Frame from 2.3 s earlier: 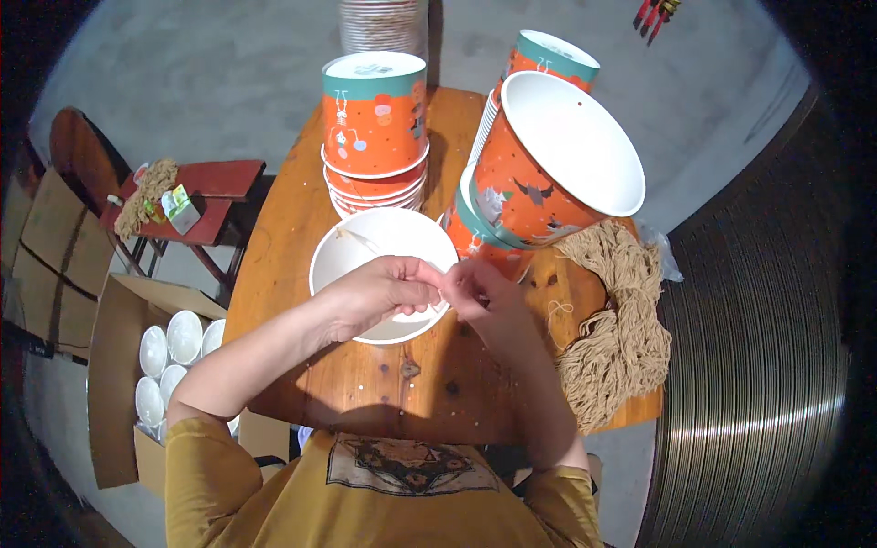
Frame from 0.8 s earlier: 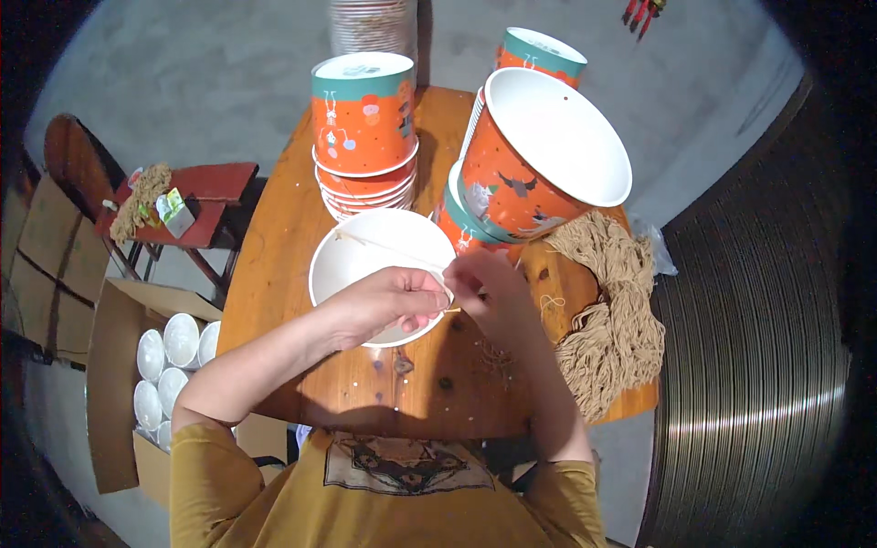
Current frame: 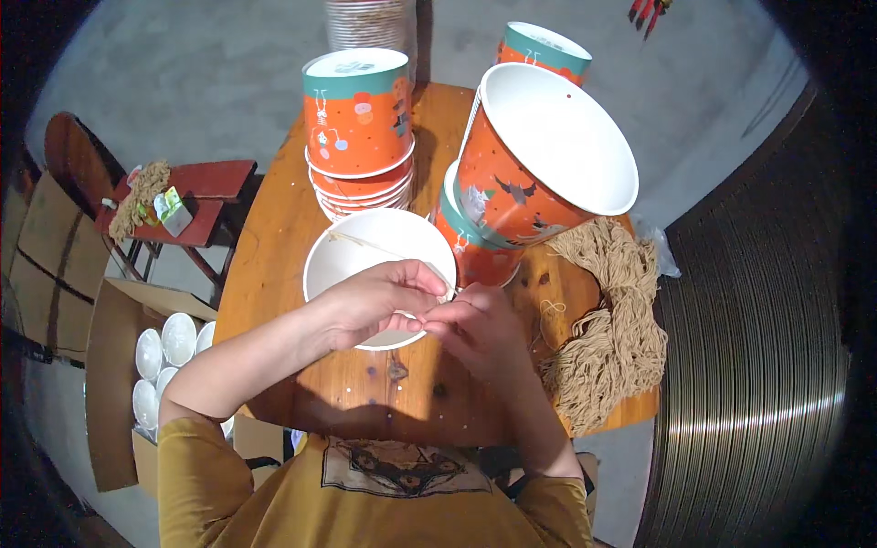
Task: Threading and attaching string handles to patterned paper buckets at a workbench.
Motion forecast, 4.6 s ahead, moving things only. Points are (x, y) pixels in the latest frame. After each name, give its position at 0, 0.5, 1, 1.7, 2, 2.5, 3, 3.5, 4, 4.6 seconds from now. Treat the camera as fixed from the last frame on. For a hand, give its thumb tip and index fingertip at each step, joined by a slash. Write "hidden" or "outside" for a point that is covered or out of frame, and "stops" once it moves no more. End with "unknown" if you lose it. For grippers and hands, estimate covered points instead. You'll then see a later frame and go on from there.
tan twine string: (386, 252) (431, 299) (435, 299) (438, 280) (442, 283) (440, 295) (441, 297) (443, 300) (448, 297) (448, 294)
left hand: (438, 302)/(442, 293) (436, 310)/(442, 290) (425, 307)/(429, 299) (424, 309)/(424, 300) (431, 307)/(428, 291) (435, 301)/(434, 274) (435, 304)/(438, 279) (430, 307)/(429, 296) (430, 309)/(431, 307) (428, 305)/(416, 305)
right hand: (432, 326)/(437, 317) (444, 311)/(454, 295) (443, 310)/(453, 304) (439, 319)/(452, 309) (441, 313)/(450, 311) (449, 307)/(453, 300) (447, 309)/(451, 302) (453, 308)/(455, 306) (455, 315)/(461, 314) (451, 322)/(454, 309)

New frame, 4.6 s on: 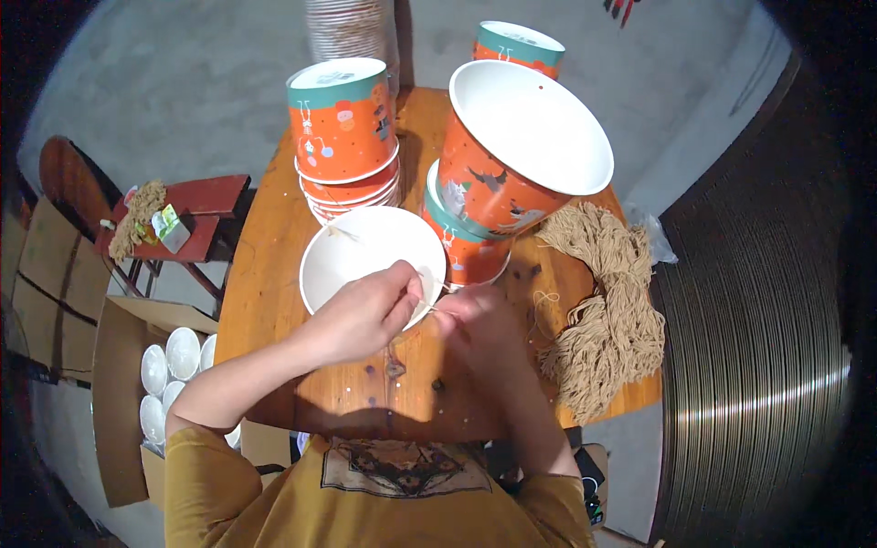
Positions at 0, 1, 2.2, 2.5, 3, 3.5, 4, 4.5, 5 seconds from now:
orange patterned paper bucket: (373, 271) (378, 292) (278, 344) (260, 90) (329, 107) (329, 107) (334, 112) (326, 115) (332, 97)
orange patterned paper bucket: (521, 149) (521, 149) (521, 149) (521, 149) (521, 149) (514, 148) (516, 146) (515, 100) (350, 220)
stack of orange buckets with string handles: (344, 149) (344, 149) (344, 149) (344, 149) (344, 149) (344, 149) (345, 194) (336, 195) (317, 150)
tan twine string: (436, 288) (391, 259) hidden hidden hidden hidden hidden hidden hidden
left hand: (417, 299)/(405, 300) (369, 343)/(384, 331) (257, 268)/(276, 254) (114, 168)/(133, 131) (249, 243)/(262, 233) (417, 273)/(402, 227) (355, 227)/(353, 185) (354, 235)/(348, 200) (259, 298)/(247, 270)
right hand: (442, 316)/(444, 303) (396, 307)/(400, 306) (361, 341)/(371, 329) (340, 120)/(339, 136) (383, 179)/(377, 181) (531, 217)/(560, 170) (547, 196)/(551, 167) (564, 207)/(578, 177) (403, 339)/(414, 320)

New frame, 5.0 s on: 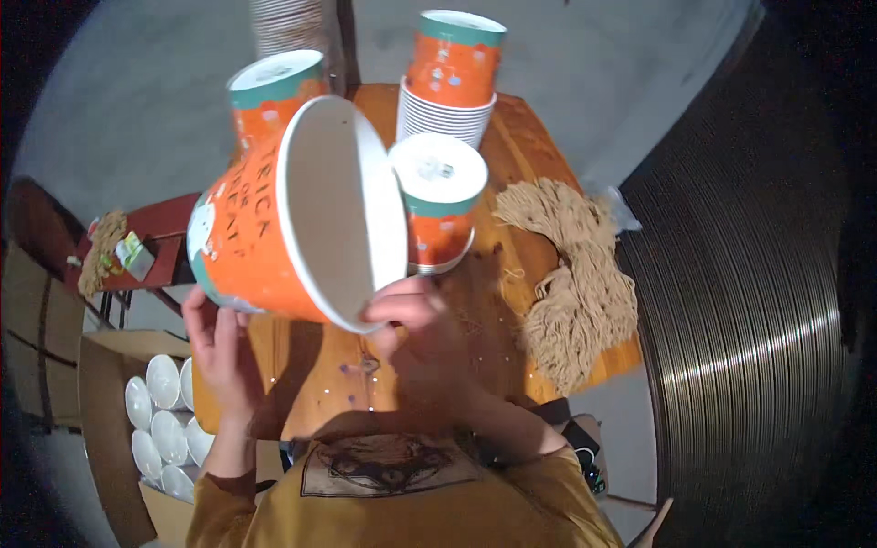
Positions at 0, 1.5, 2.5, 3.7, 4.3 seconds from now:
orange patterned paper bucket: (274, 99) (304, 128) (290, 133) stops
orange patterned paper bucket: (302, 219) (330, 288) stops
stack of orange buckets with string handles: (263, 153) (306, 200) stops
tan twine string: hidden hidden (502, 291) (439, 267) (358, 146)
left hand: (221, 309)/(207, 283) (265, 164)/(280, 149) (246, 340)/(255, 304) (410, 269)/(423, 232) (251, 61)/(259, 59)
right hand: (368, 332)/(376, 311) (347, 120)/(357, 140) (505, 309)/(500, 301) (459, 260)/(467, 239) (478, 310)/(479, 304)

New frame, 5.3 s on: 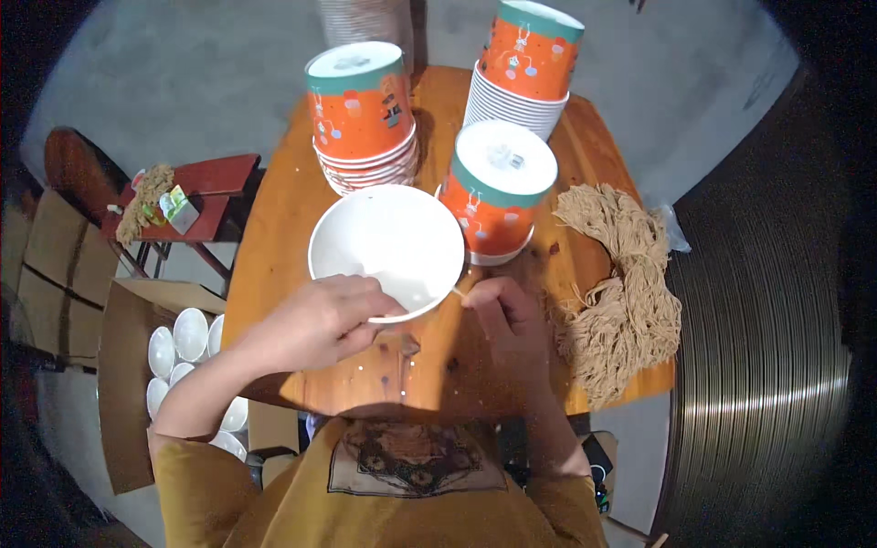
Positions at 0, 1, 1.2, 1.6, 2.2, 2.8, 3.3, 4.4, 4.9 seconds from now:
orange patterned paper bucket: (386, 253) (387, 252) (392, 252) (394, 253) (391, 254) (391, 254) (376, 242) (358, 267) (362, 266)
tan twine string: (462, 295) (516, 302) (518, 305) (416, 269) (416, 273) (419, 274) (429, 275) (425, 300) (439, 300)
left hand: (373, 326)/(388, 311) (371, 281)/(382, 259) (376, 282)/(384, 260) (382, 286)/(407, 250) (394, 292)/(420, 251) (397, 295)/(422, 253) (416, 278)/(430, 273) (406, 269)/(404, 270) (423, 285)/(426, 289)
right hand: (476, 296)/(471, 304) (410, 292)/(412, 289) (409, 300)/(417, 293) (422, 277)/(433, 274) (424, 281)/(435, 283) (426, 280)/(440, 280) (432, 280)/(438, 279) (443, 307)/(441, 308) (449, 313)/(455, 310)

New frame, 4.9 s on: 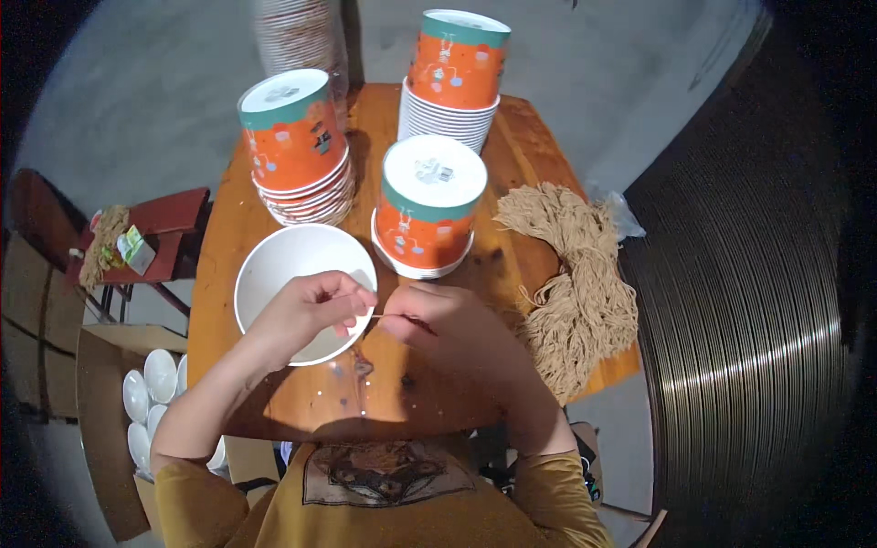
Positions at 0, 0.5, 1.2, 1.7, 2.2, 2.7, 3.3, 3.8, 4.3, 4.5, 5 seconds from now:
tan twine string: (381, 316) (385, 310) (392, 297) (384, 312) (382, 296) (386, 302) stops
left hand: (365, 303)/(370, 307) (376, 311)/(383, 311) (378, 299)/(382, 305) (366, 303)/(372, 292) (362, 308)/(371, 289) (367, 318)/(378, 278) (364, 316)/(364, 302) (367, 307)/(363, 303) (370, 310)/(373, 285) (371, 313)/(373, 276) (376, 312)/(377, 273)
right hand: (391, 328)/(398, 324) (360, 270)/(362, 265) (386, 316)/(392, 317) (375, 318)/(374, 311) (397, 297)/(392, 295) (376, 308)/(388, 298) (374, 310)/(382, 302) (379, 311)/(387, 300) (383, 306)/(389, 303) (383, 302)/(386, 306) (399, 308)/(392, 294)

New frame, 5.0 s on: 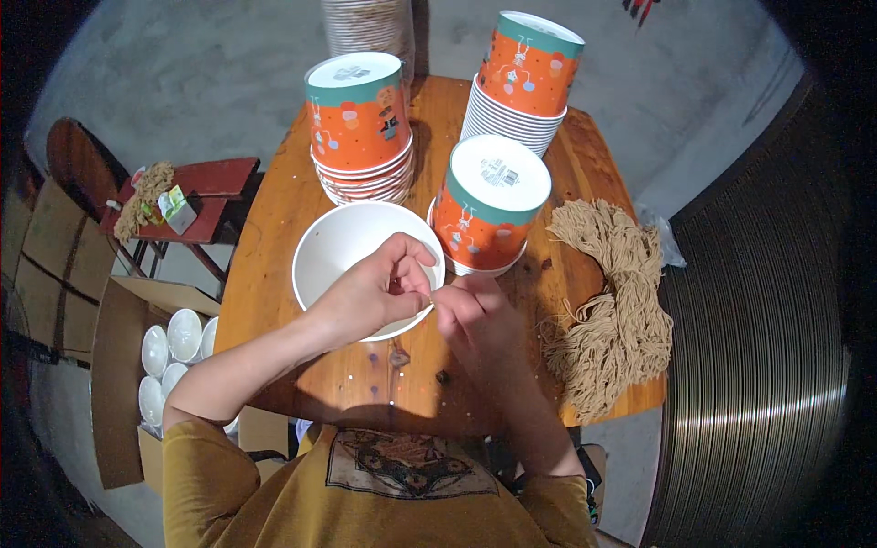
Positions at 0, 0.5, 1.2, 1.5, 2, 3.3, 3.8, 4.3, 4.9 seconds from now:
orange patterned paper bucket: (369, 270) (372, 269) (369, 267) (369, 267) (369, 269) (367, 264) (431, 292) (427, 283) (428, 281)
tan twine string: (432, 297) (428, 296) (437, 300) (434, 298) (433, 300) (440, 307) (403, 335) (401, 291) (409, 301)
left hand: (422, 305)/(428, 267) (422, 306)/(428, 268) (421, 302)/(426, 273) (422, 303)/(428, 273) (422, 305)/(427, 274) (413, 317)/(405, 300) (371, 350)/(375, 338) (395, 311)/(387, 301) (394, 360)/(391, 340)
right hand: (445, 304)/(443, 290) (449, 309)/(436, 294) (443, 291)/(442, 291) (440, 303)/(441, 297) (444, 294)/(444, 296) (465, 317)/(469, 308) (417, 300)/(420, 291) (415, 286)/(424, 274) (426, 273)/(437, 272)

